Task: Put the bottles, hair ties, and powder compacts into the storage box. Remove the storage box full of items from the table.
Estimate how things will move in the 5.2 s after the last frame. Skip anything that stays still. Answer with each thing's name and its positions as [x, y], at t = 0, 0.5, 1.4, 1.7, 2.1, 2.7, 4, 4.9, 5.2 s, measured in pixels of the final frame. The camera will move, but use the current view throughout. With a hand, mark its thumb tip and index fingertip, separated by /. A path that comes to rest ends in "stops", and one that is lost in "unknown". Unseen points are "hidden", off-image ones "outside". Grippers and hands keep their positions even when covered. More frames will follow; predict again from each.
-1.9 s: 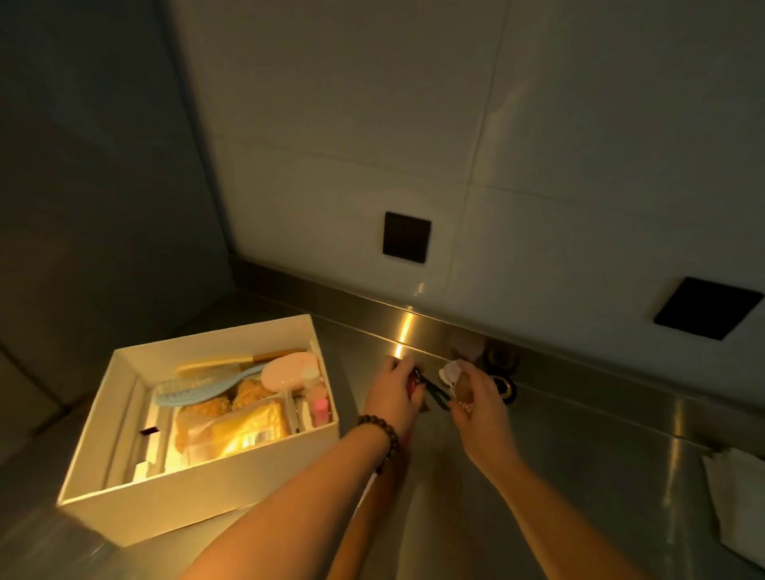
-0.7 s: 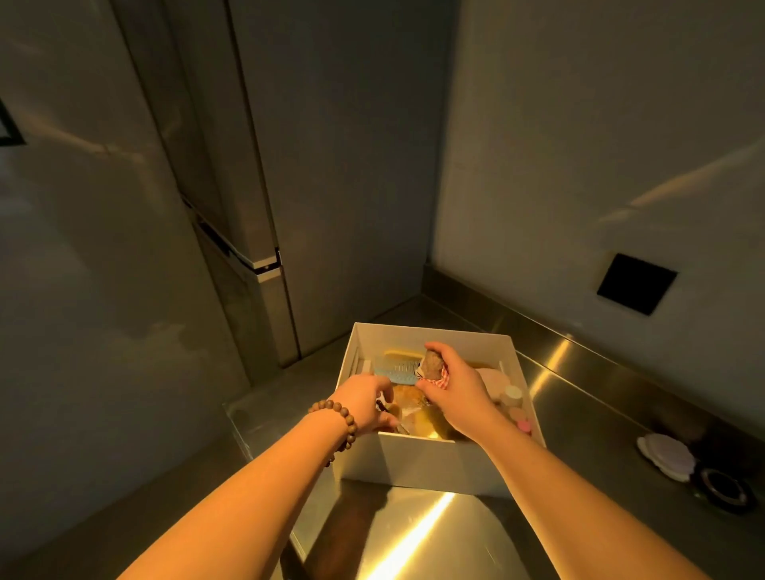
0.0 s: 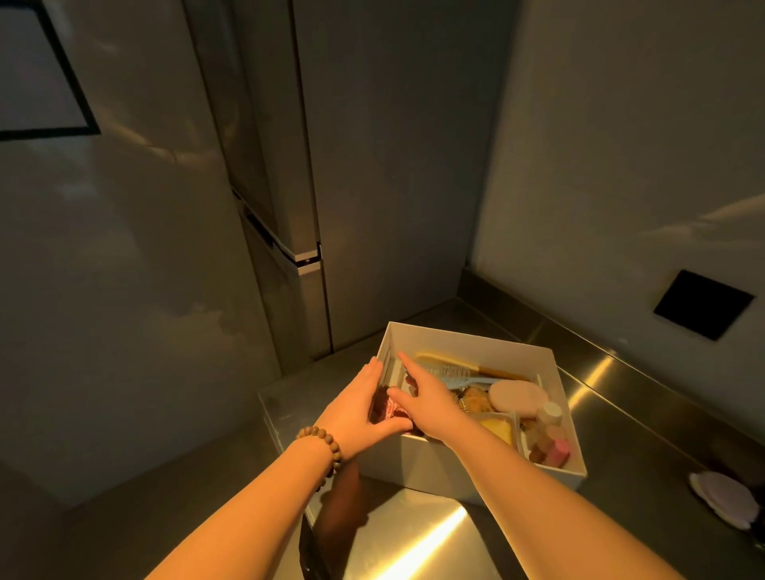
white storage box: [476, 409] [476, 409] [476, 409] [476, 409] [476, 409] [476, 409] [476, 409] [467, 437] [465, 451]
pale pink powder compact: [726, 497] [726, 497] [749, 502] [738, 497] [661, 406] [437, 395] [403, 438] stops
black powder compact with gold ring: outside outside outside outside [725, 456] [503, 396] [464, 465] stops
red checkered scrunchie bunch: [396, 404] [396, 421] stops
left hand: [414, 419]/[384, 353] [526, 394]/[498, 346] outside/[735, 466] [754, 527]/[726, 468] [681, 429]/[642, 382] [448, 418]/[442, 369] [419, 376]/[396, 327] [416, 405]/[386, 346] [406, 427]/[377, 363]
right hand: [389, 386]/[400, 345] [538, 390]/[546, 354] [754, 541]/outside [757, 545]/outside [682, 458]/[702, 444] [478, 411]/[486, 377] [527, 379]/[547, 346] [526, 431]/[560, 383] [524, 444]/[556, 393]

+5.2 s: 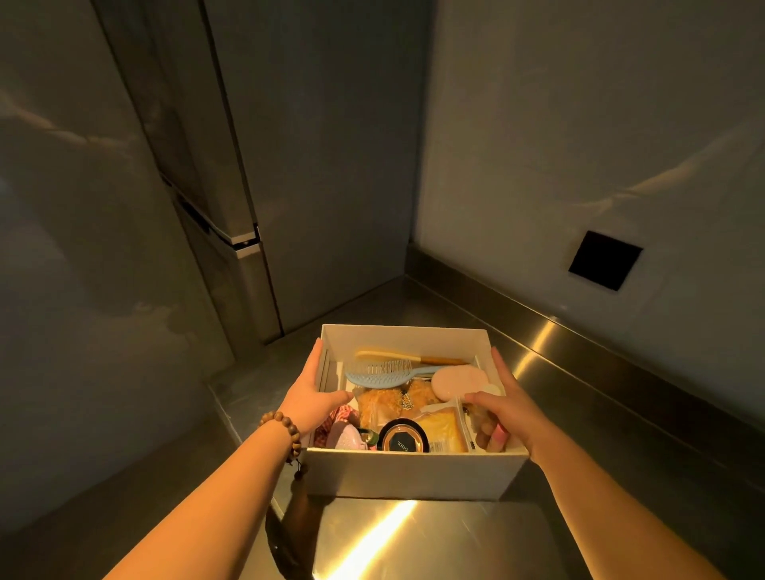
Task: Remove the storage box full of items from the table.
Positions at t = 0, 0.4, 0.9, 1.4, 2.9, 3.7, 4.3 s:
white storage box: [410, 409] [409, 434] [385, 495] [163, 550] [98, 453] [141, 480] [143, 484]
left hand: [353, 393]/[322, 336] [345, 428]/[309, 365] [306, 495]/[272, 410] outside [40, 478]/[2, 462] [102, 495]/[73, 490] [122, 519]/[82, 508]
right hand: [460, 394]/[486, 347] [462, 416]/[482, 362] [440, 482]/[468, 417] [213, 518]/[261, 428] [117, 430]/[122, 398] [154, 465]/[159, 436] [156, 489]/[174, 452]

